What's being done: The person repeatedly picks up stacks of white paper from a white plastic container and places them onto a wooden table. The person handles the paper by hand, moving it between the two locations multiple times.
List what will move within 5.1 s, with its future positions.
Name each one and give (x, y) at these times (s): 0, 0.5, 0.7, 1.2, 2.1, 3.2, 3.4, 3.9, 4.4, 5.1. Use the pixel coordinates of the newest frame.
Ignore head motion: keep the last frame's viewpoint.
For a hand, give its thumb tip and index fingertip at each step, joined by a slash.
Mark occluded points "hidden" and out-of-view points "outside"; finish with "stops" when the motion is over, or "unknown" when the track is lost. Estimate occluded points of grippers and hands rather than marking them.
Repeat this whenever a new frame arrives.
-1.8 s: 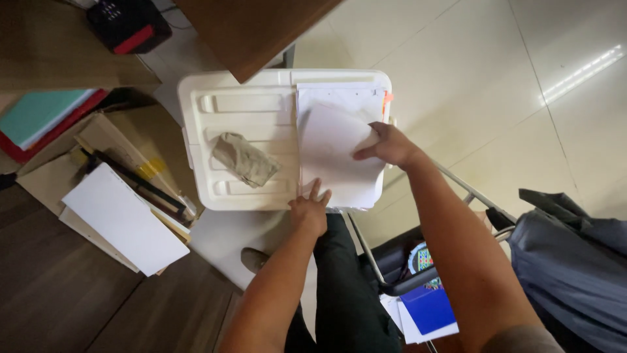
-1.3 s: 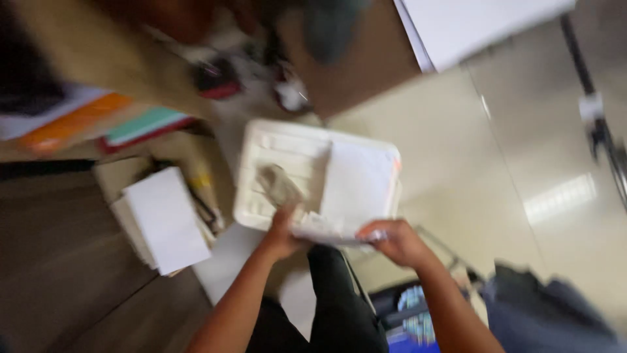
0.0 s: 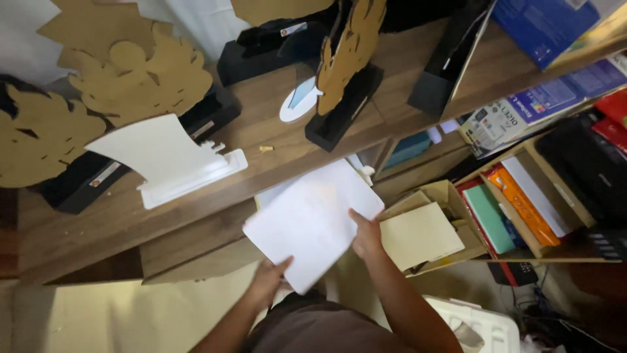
stack of white paper: (313, 224) (318, 183) (319, 185) (304, 191) stops
stack of white paper: outside outside outside outside outside outside outside outside (454, 329) (295, 246)
left hand: (290, 256)/(294, 256) (271, 188)/(265, 184) (272, 187)/(269, 187) (313, 270)/(311, 272) outside outside outside outside (428, 342)/(421, 325) (239, 272)/(241, 268)
right hand: (350, 211)/(351, 200) (357, 178)/(358, 180) (357, 180)/(358, 181) (398, 300)/(397, 298) outside outside outside outside outside (331, 241)/(333, 228)

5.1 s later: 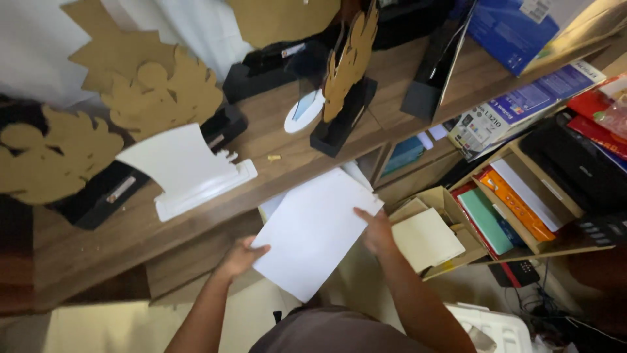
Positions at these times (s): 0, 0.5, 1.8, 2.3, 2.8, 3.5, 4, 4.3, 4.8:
stack of white paper: (313, 233) (340, 228) (423, 310) (344, 279) (306, 201) (305, 199) (321, 192) stops
left hand: (271, 248)/(271, 247) (309, 234)/(312, 233) (392, 303)/(391, 295) (323, 307)/(314, 292) (290, 240)/(291, 241) (283, 227)/(288, 233) (324, 259)/(322, 263) (375, 284)/(368, 286) outside
right hand: (356, 211)/(356, 201) (380, 250)/(386, 250) (457, 327)/(452, 308) (371, 269)/(378, 267) (336, 187)/(339, 182) (332, 201)/(330, 202) (365, 244)/(363, 254) (426, 351)/outside outside

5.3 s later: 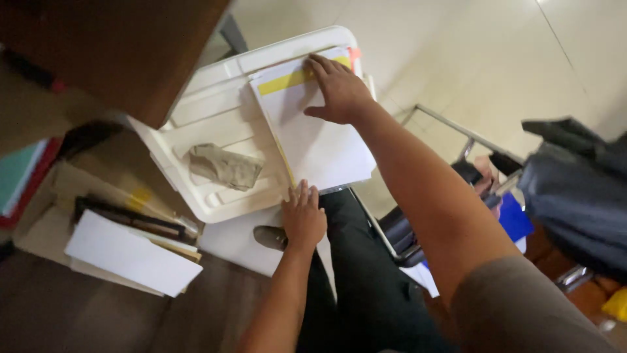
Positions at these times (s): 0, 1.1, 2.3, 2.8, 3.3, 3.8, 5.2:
white paper stack with yellow strip: (315, 127) (321, 264) outside outside outside outside outside
left hand: (324, 211)/(316, 187) (296, 321)/(259, 285) outside outside outside outside outside
right hand: (309, 113)/(311, 58) (352, 290)/(344, 280) outside outside outside outside outside

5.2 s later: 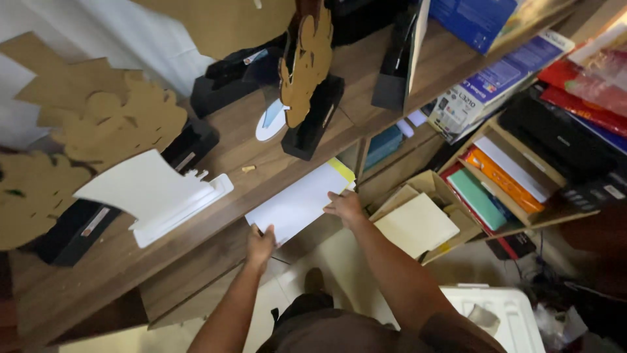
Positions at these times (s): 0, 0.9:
right hand: (329, 193)/(327, 193) (333, 192)/(336, 204)

